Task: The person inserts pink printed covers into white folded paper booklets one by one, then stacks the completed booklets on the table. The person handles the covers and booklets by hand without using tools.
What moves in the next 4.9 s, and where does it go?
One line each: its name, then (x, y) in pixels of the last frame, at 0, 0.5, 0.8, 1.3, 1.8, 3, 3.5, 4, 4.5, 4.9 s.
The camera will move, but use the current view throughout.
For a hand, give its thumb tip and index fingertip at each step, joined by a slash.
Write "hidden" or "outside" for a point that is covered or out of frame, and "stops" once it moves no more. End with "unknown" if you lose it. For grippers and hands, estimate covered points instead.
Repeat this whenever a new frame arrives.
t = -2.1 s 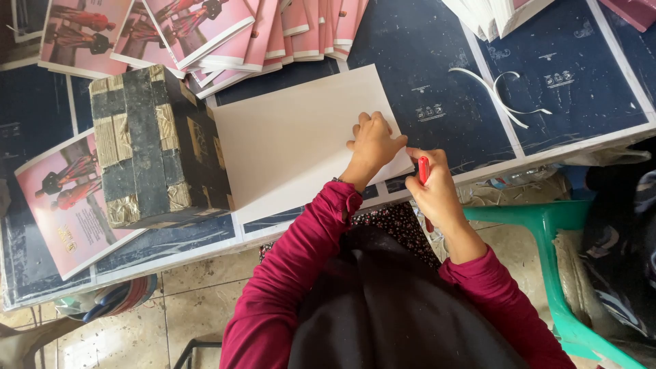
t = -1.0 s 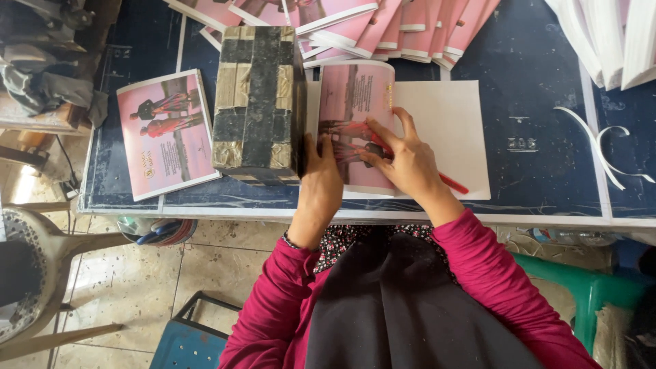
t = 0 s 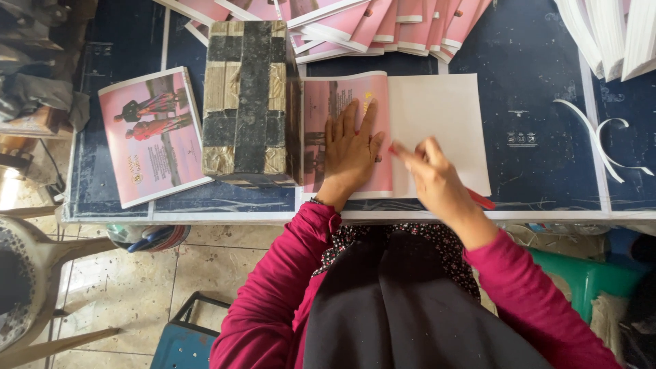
red flat folding stick: (443, 178) (435, 112) (433, 143) (416, 208) (447, 221) (523, 211) (489, 179) (423, 198) (445, 185) (454, 184)
pink printed cover sheet with white back: (346, 135) (344, 135) (344, 136) (343, 133) (336, 135) (179, 35) stops
pink printed cover sheet with white back: (436, 128) (436, 128) (436, 128) (436, 128) (436, 128) (385, 136) (396, 130) (394, 119) (415, 122) (414, 123)
left hand: (383, 133)/(373, 104) (372, 137)/(369, 107) (369, 136)/(368, 107) (385, 164)/(369, 123) (356, 194)/(376, 153) (474, 190)/(465, 174) (428, 171)/(427, 149) (378, 139)/(363, 119) (400, 138)/(403, 138) (401, 137)/(406, 137)
right hand: (411, 164)/(389, 148) (405, 104)/(384, 93) (404, 129)/(381, 122) (393, 176)/(398, 161) (430, 184)/(410, 167) (509, 180)/(500, 170) (476, 161)/(473, 149) (381, 181)/(386, 152) (407, 175)/(420, 145) (414, 176)/(438, 143)

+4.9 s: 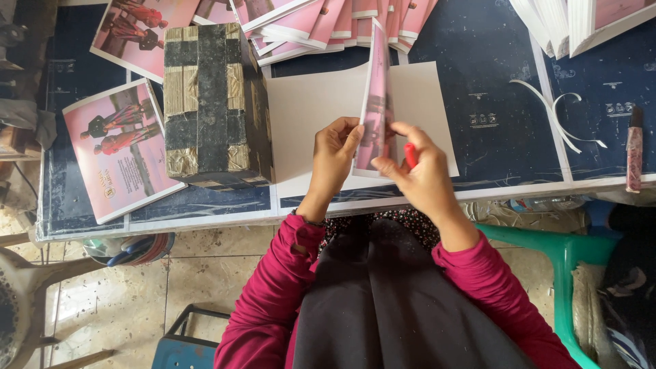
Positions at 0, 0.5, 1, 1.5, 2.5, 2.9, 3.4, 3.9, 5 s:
red flat folding stick: (414, 164) (399, 141) (383, 156) (378, 155) (389, 150) stops
pink printed cover sheet with white back: (373, 111) (344, 113) (313, 130) (313, 128) (315, 133) (319, 130) (319, 130) (318, 134) (312, 135)
left hand: (362, 125)/(368, 125) (314, 141)/(315, 115) (302, 171)/(304, 135) (316, 143)/(324, 121) (342, 148)/(335, 115) (322, 78)/(314, 74) (322, 83)/(310, 72) (326, 84)/(305, 72) (329, 107)/(316, 82)
right hand: (376, 160)/(395, 127) (362, 139)/(362, 105) (328, 138)/(327, 116) (329, 147)/(321, 120) (343, 148)/(337, 118) (330, 146)/(334, 114) (332, 147)/(334, 120) stops

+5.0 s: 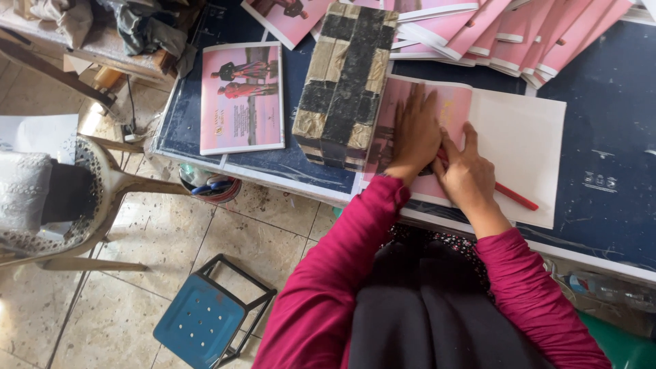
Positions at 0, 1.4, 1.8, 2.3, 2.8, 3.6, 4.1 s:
red flat folding stick: (486, 180) hidden (488, 184) (524, 227) (556, 210) outside (647, 261)
pink printed cover sheet with white back: (418, 138) (425, 138) (425, 142) (492, 81) outside stops
pink printed cover sheet with white back: (515, 156) (515, 156) (515, 156) (515, 156) (472, 140) (618, 131) (577, 182)
left hand: (438, 118)/(435, 90) (452, 160)/(436, 111) (442, 144)/(436, 122) (412, 147)/(456, 96) (487, 126)/(517, 46) (439, 103)/(438, 106) (441, 133)/(447, 120)
right hand: (434, 157)/(443, 133) (469, 201)/(439, 194) (463, 168)/(468, 161) (500, 186)/(493, 191) (527, 206)/(549, 201) (633, 232)/(647, 234) (622, 241)/(638, 241)

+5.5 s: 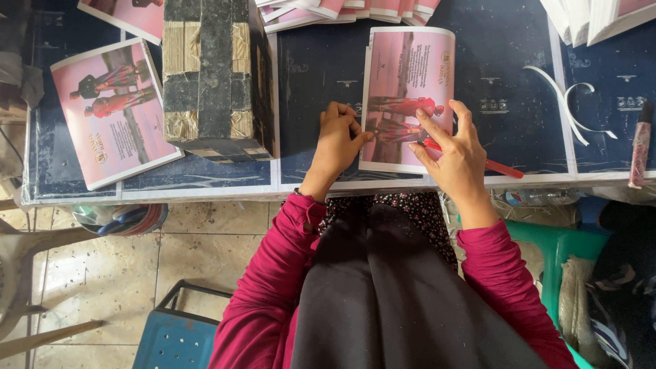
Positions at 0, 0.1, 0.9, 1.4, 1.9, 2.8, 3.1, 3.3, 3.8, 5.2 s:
red flat folding stick: (474, 159) (472, 159) (477, 158) (476, 156) (496, 188) (484, 177) (509, 162) (537, 143) (543, 154) (543, 154)
pink printed cover sheet with white back: (128, 14) (128, 14) (128, 14) (128, 14) (128, 14) (128, 14) (128, 14) (128, 14) (128, 14) outside
pink printed cover sheet with white back: (408, 100) (406, 101) (408, 104) (413, 107) (416, 105) (412, 106) (412, 111) (413, 112) (413, 111) outside
pile of folded pink covers: (343, 12) (343, 12) (343, 12) (343, 12) (343, 12) (343, 12) (343, 12) (343, 12) (343, 12) outside
left hand: (369, 137)/(357, 140) (368, 138)/(356, 142) (366, 141)/(354, 124) (425, 119)/(424, 89) (437, 131)/(433, 91) (421, 119)/(427, 92) (421, 120)/(422, 92) (425, 118)/(416, 88) (403, 108)/(401, 90) outside
right hand: (413, 144)/(419, 113) (412, 145)/(417, 114) (407, 149)/(413, 118) (425, 152)/(424, 124) (456, 173)/(437, 162) (450, 162)/(430, 154) (472, 146)/(458, 134) (497, 114)/(506, 94) (441, 134)/(454, 121) outside

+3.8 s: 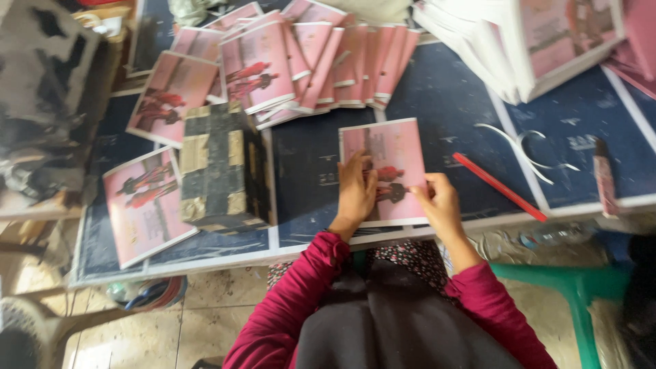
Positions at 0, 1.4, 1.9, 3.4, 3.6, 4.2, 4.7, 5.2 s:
pink printed cover sheet with white back: (171, 96) (187, 97) (222, 93) (264, 89) (301, 90) (355, 86) (330, 77) (330, 77)
pink printed cover sheet with white back: (384, 172) (256, 81) (263, 81) (312, 93) (342, 102) (370, 123) (339, 113) (339, 113)
black block wrapped in tan tape: (223, 167) (223, 167) (223, 167) (223, 167) (223, 167) (223, 167) (223, 167) (177, 105)
pile of folded pink covers: (313, 62) (315, 69) (299, 63) (342, 83) (377, 87) (416, 118) (399, 120) (399, 120)
left hand: (374, 171)/(370, 157) (172, 95)/(145, 97) (220, 94)/(190, 79) (284, 65)/(259, 17) (329, 69)/(316, 13) (386, 103)/(389, 52) (262, 223)/(166, 227) (219, 148)/(141, 144)
right hand: (413, 188)/(423, 175) (375, 67)/(417, 57) (346, 78)/(359, 61) (364, 117)/(378, 103) (385, 131)/(407, 113) (400, 198)/(420, 213) (416, 205)/(414, 207) (420, 206)/(416, 203)

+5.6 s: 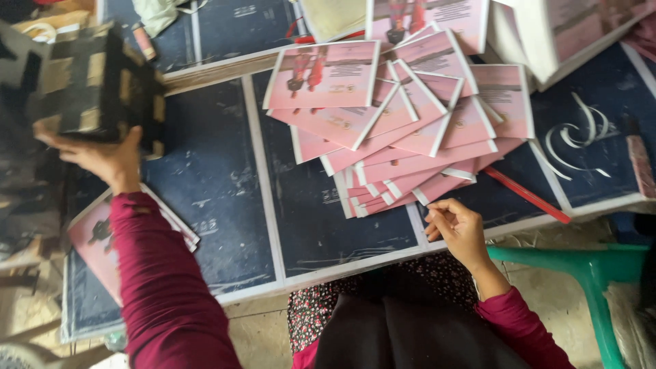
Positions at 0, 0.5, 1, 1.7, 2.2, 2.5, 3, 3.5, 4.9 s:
red flat folding stick: (525, 194) (523, 189) (540, 153) (554, 154) stops
pink printed cover sheet with white back: (323, 76) (323, 76) (323, 76) (321, 57) (312, 59) (292, 73) (316, 102) (279, 162) (262, 175)
pink printed cover sheet with white back: (338, 118) (338, 118) (338, 118) (342, 99) (339, 92) (338, 102) (338, 152) (328, 127) (266, 185)
pile of folded pink covers: (402, 123) (402, 123) (390, 115) (398, 122) (399, 121) (395, 126) (411, 142) (419, 159) (419, 159)
curled white paper strips: (572, 138) (572, 138) (573, 117) (574, 128) stops
left hand: (138, 129)/(33, 128) (301, 142)/(245, 99) (439, 175)/(473, 133) (393, 193)/(435, 175) (379, 77)/(336, 49) (340, 84)/(321, 73) (326, 153)/(329, 134) (267, 221)/(247, 191) (301, 255)/(234, 220)
right hand: (429, 212)/(426, 209) (505, 181)/(510, 173) (533, 149)/(539, 144) (469, 165)/(497, 167) (518, 176)/(513, 175) (491, 166)/(493, 170) (483, 209)/(490, 196) (436, 189)/(446, 167) (280, 198)/(279, 182)

